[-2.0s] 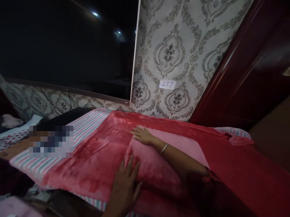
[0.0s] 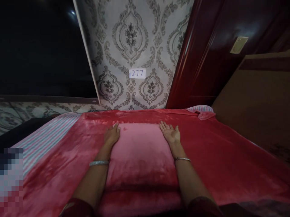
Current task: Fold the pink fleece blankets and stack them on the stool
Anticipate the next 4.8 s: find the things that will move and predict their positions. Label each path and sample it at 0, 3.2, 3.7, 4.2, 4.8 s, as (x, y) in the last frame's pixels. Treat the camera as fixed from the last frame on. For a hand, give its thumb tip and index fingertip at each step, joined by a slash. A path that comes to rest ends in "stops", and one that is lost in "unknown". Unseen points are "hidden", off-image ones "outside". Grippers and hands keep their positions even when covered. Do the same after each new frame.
right hand: (177, 126)/(172, 123) (176, 147)/(176, 136) (179, 146)/(177, 133) (167, 142)/(164, 133) (150, 145)/(145, 135)

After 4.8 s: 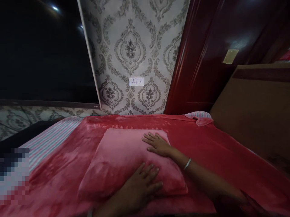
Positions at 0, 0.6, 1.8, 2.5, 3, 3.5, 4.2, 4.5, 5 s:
left hand: (150, 197)/(162, 185) (152, 198)/(162, 186) (135, 204)/(144, 182) (118, 196)/(121, 176) (116, 197)/(120, 177) (103, 194)/(105, 176) (103, 196)/(103, 177) (104, 194)/(105, 176) (110, 171)/(111, 155)
right hand: (146, 149)/(141, 139) (149, 137)/(147, 130) (128, 139)/(128, 131) (109, 150)/(106, 140) (112, 137)/(112, 131) (99, 168)/(94, 158) (104, 135)/(104, 132) (108, 137)/(109, 129) (157, 166)/(153, 153)

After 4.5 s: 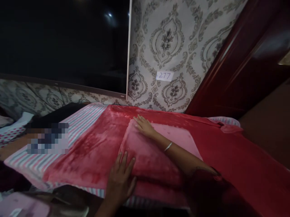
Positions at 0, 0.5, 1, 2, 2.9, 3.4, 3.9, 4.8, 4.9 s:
left hand: (132, 173)/(135, 158) (141, 156)/(140, 142) (141, 154)/(138, 142) (185, 154)/(190, 146) (188, 136)/(188, 130) (186, 159)/(195, 154) (170, 131)/(171, 127) (159, 150)/(165, 143) (155, 142)/(161, 136)
right hand: (134, 125)/(134, 118) (182, 161)/(178, 148) (184, 163)/(179, 151) (177, 190)/(174, 169) (182, 182)/(182, 166) (172, 177)/(168, 161) (163, 181)/(159, 160) (142, 175)/(137, 157) (143, 176)/(137, 158)

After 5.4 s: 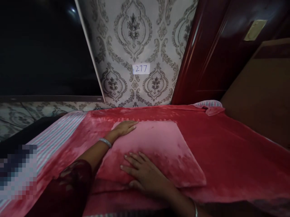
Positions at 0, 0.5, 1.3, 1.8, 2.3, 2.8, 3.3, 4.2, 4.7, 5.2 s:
left hand: (136, 126)/(138, 122) (135, 145)/(140, 136) (125, 129)/(126, 122) (169, 141)/(173, 133) (172, 127)/(171, 121) (170, 126)/(169, 119) (136, 159)/(140, 146) (108, 175)/(110, 160) (112, 178)/(109, 158) (104, 180)/(114, 167)
right hand: (128, 186)/(121, 167) (99, 201)/(94, 178) (101, 197)/(96, 176) (173, 167)/(166, 155) (172, 172)/(167, 155) (173, 169)/(169, 155) (176, 169)/(169, 156) (181, 169)/(171, 158) (187, 180)/(185, 160) (197, 178)/(187, 165)

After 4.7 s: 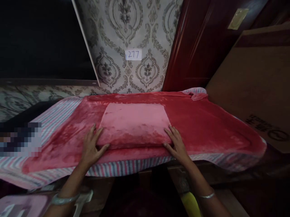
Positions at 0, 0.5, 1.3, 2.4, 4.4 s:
folded pink fleece blanket: (135, 124) (136, 125) (136, 124) (136, 124) (136, 131)
left hand: (108, 142)/(104, 129) (102, 143)/(109, 134) (134, 150)/(138, 138) (100, 148)/(107, 134) (108, 106)/(107, 107)
right hand: (164, 142)/(165, 129) (172, 141)/(166, 133) (148, 143)/(142, 134) (172, 143)/(166, 129) (162, 105)/(160, 104)

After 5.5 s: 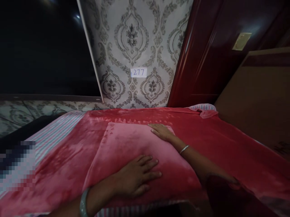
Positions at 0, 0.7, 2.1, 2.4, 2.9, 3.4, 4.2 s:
left hand: (148, 189)/(162, 175) (126, 186)/(136, 172) (107, 187)/(117, 173) (107, 187)/(116, 173) (108, 179)/(118, 167) (174, 151)/(178, 144) (168, 130)/(169, 127)
right hand: (151, 131)/(148, 126) (124, 147)/(117, 138) (110, 132)/(109, 129) (111, 130)/(111, 128) (135, 164)/(129, 152) (157, 181)/(150, 162) (158, 182)/(151, 162)

